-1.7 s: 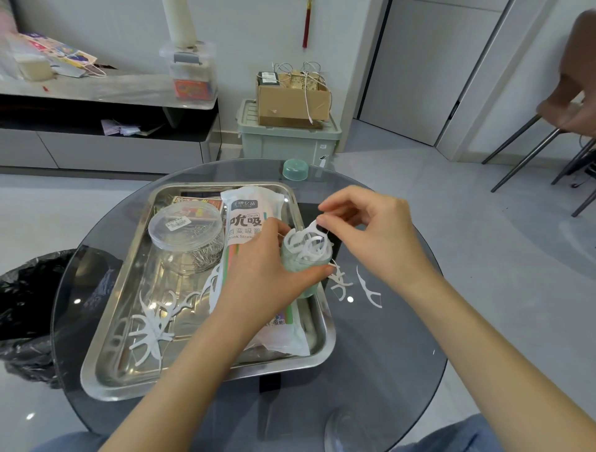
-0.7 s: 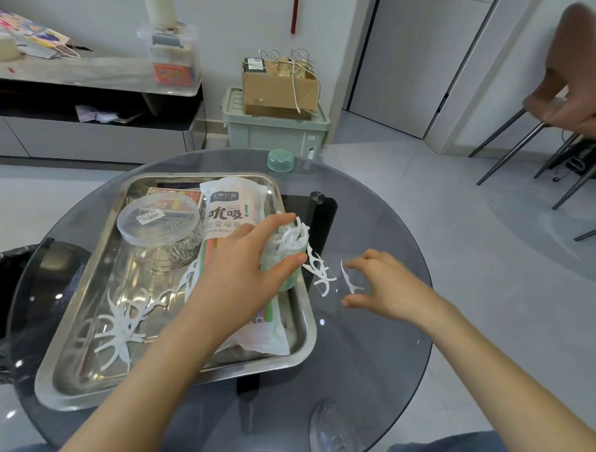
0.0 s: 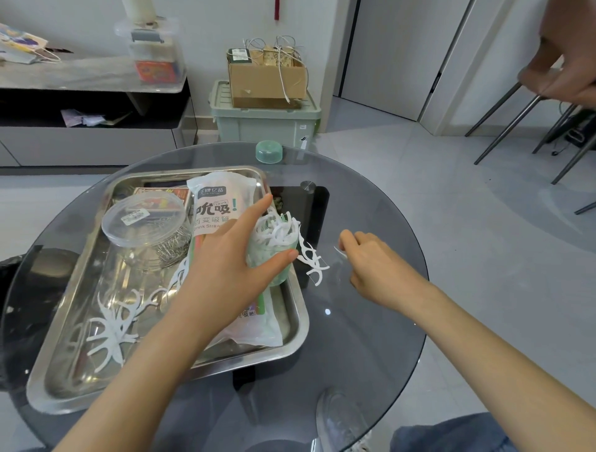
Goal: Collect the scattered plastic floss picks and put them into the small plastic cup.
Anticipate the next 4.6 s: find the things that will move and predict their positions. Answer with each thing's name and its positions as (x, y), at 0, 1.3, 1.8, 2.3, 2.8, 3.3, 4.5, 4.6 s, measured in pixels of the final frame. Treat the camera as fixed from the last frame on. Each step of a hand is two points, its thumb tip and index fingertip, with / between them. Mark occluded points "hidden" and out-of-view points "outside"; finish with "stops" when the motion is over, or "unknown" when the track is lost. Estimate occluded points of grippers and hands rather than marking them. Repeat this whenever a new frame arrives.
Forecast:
small translucent green cup: (273, 246) (261, 246) (260, 245) (271, 252) (262, 248) (266, 243) (257, 243) (256, 241)
small bunch of white floss picks: (311, 259) (311, 259) (295, 245) (271, 199) (228, 189) (266, 181) hidden hidden
left hand: (296, 253)/(274, 190) (290, 249)/(252, 223) (288, 250)/(252, 221) (298, 264)/(264, 228) (292, 251)/(263, 229) (296, 250)/(257, 223) (284, 248)/(239, 221) (284, 247)/(239, 222)
right hand: (362, 265)/(347, 252) (302, 278)/(317, 254) (318, 241)/(313, 245) (291, 199)/(289, 195) (260, 197)/(264, 198) (296, 190)/(300, 190) (294, 254)/(299, 249) (302, 251)/(305, 255)

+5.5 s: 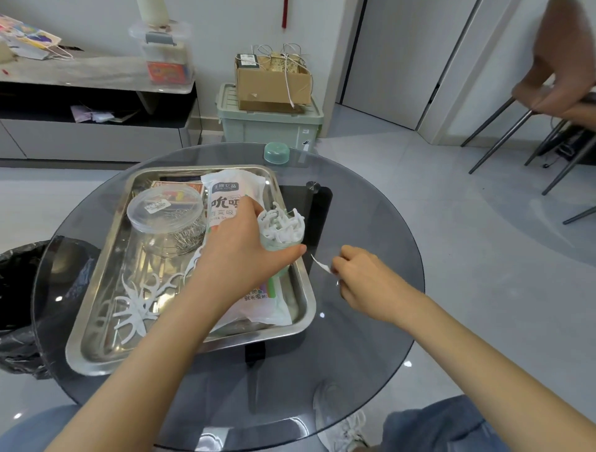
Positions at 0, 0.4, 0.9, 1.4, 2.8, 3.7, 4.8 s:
small translucent green cup: (281, 236) (296, 251) (307, 276) (227, 272) (27, 316) outside outside
white plastic floss pick: (325, 267) (346, 338) (385, 306) (229, 238) hidden hidden hidden
white plastic floss pick: hidden hidden hidden hidden (123, 264) outside hidden
left hand: (306, 244)/(267, 218) (323, 261)/(284, 230) (337, 294)/(297, 246) (263, 286)/(213, 253) (65, 324)/(25, 284) (6, 288)/outside (40, 296)/outside
right hand: (345, 274)/(338, 274) (361, 396)/(359, 342) (412, 323)/(403, 321) (224, 243)/(222, 233) (149, 253)/(130, 251) outside (135, 288)/(142, 290)

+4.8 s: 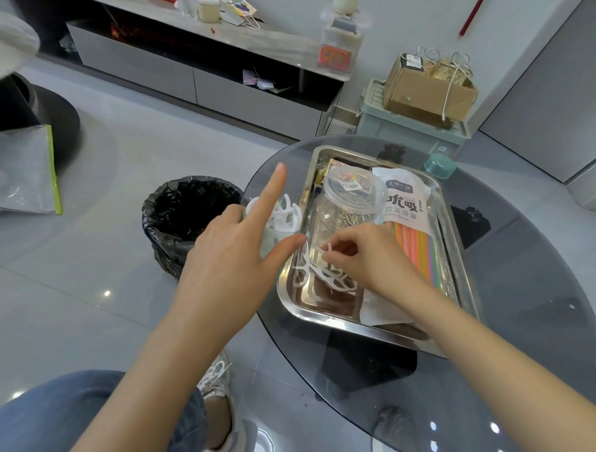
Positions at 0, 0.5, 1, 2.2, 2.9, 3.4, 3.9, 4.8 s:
small translucent green cup: (277, 226) (288, 231) (281, 227) (278, 227) (267, 224) (272, 224) (276, 230) (269, 235)
small bunch of white floss picks: (328, 252) (305, 209) (294, 192) (286, 203) hidden hidden hidden hidden
white plastic floss pick: hidden hidden hidden hidden (315, 266) (344, 210) (285, 209) hidden
white plastic floss pick: hidden hidden hidden hidden hidden (303, 268) (303, 268) (305, 249)
left hand: (307, 237)/(280, 155) (330, 252)/(265, 170) (320, 241)/(263, 185) (322, 240)/(258, 149) (296, 232)/(278, 152) (301, 230)/(276, 147) (313, 238)/(237, 144) (300, 245)/(233, 161)
right hand: (321, 251)/(323, 255) (307, 207)/(299, 206) (276, 209)/(272, 201) (297, 197)/(277, 186) (317, 274)/(325, 273) (338, 218)/(340, 206) (287, 204)/(282, 198) (290, 266)/(302, 224)

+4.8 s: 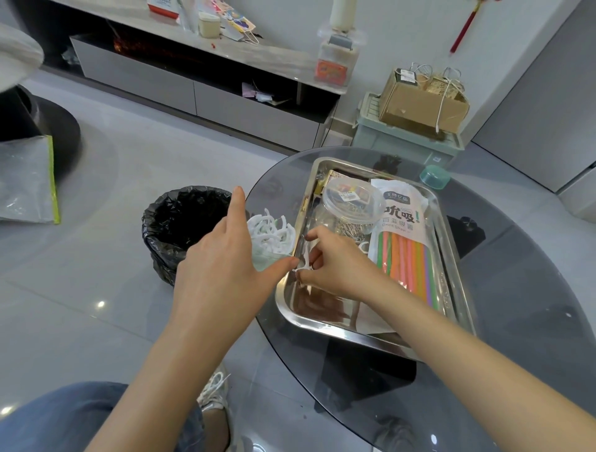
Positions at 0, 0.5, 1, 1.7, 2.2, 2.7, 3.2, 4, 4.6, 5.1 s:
white plastic floss pick: (304, 258) (307, 206) (284, 229) hidden hidden hidden hidden hidden hidden hidden
white plastic floss pick: (332, 282) (332, 282) (332, 282) (324, 277) (326, 257) (286, 228) (278, 220) hidden hidden hidden
white plastic floss pick: hidden hidden hidden hidden hidden hidden hidden (330, 278) (318, 268) hidden
left hand: (301, 255)/(236, 173) (302, 256)/(235, 172) (308, 257)/(241, 172) (292, 246)/(288, 199) (302, 254)/(248, 165) (308, 257)/(245, 163) (307, 248)/(230, 163) (313, 253)/(248, 171) (313, 260)/(251, 177) (307, 260)/(247, 176)
right hand: (291, 275)/(302, 234) (325, 208)/(313, 210) (289, 225)/(268, 218) (321, 288)/(331, 274) (327, 265)/(321, 258) (287, 230)/(275, 226) (288, 218)/(281, 215) (326, 283)/(330, 277) (325, 275)/(315, 257) (317, 259)/(313, 257)

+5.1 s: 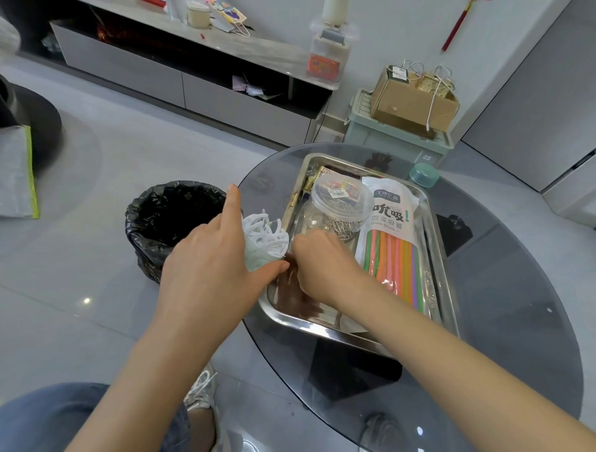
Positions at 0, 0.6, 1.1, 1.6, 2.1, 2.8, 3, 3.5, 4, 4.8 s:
white plastic floss pick: hidden hidden hidden hidden (348, 286) (348, 286) (348, 286) (333, 295) (312, 273) (261, 220)
left hand: (293, 258)/(231, 170) (292, 259)/(232, 174) (284, 258)/(224, 172) (290, 263)/(231, 176) (291, 267)/(240, 194) (284, 256)/(243, 177) (287, 258)/(248, 175) (295, 265)/(253, 180) (293, 264)/(251, 181) (293, 260)/(242, 175)
right hand: (305, 257)/(300, 255) (288, 264)/(291, 266) (298, 296)/(284, 298) (294, 337)/(293, 313) (307, 197)/(299, 188) (324, 258)/(320, 246) (346, 303)/(345, 282) (335, 287)/(330, 285) (295, 338)/(290, 317) (268, 218)/(275, 225)

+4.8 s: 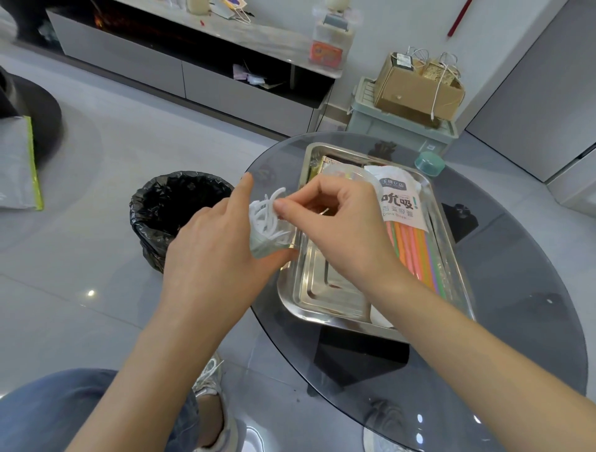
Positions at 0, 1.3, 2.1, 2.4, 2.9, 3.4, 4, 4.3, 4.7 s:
small translucent green cup: (270, 230) (356, 235) (377, 247) (374, 246) (378, 237) (365, 241) (361, 256) (359, 252) (356, 264)
round green lid: (429, 164) (429, 164) (439, 161) (427, 161) (430, 152) (386, 209) (371, 229) (376, 226) (379, 236)
left hand: (302, 247)/(250, 161) (385, 254)/(367, 177) (407, 278)/(388, 190) (407, 279)/(392, 215) (411, 270)/(386, 198) (386, 268)/(353, 211) (383, 258)/(359, 219) (383, 259)/(362, 227) (371, 241)/(358, 216)
right hand: (277, 204)/(284, 212) (387, 254)/(381, 210) (425, 169)/(434, 158) (418, 165)/(430, 152) (421, 160)/(437, 141) (384, 226)/(376, 186) (368, 241)/(367, 203) (378, 236)/(375, 195) (379, 256)/(379, 206)

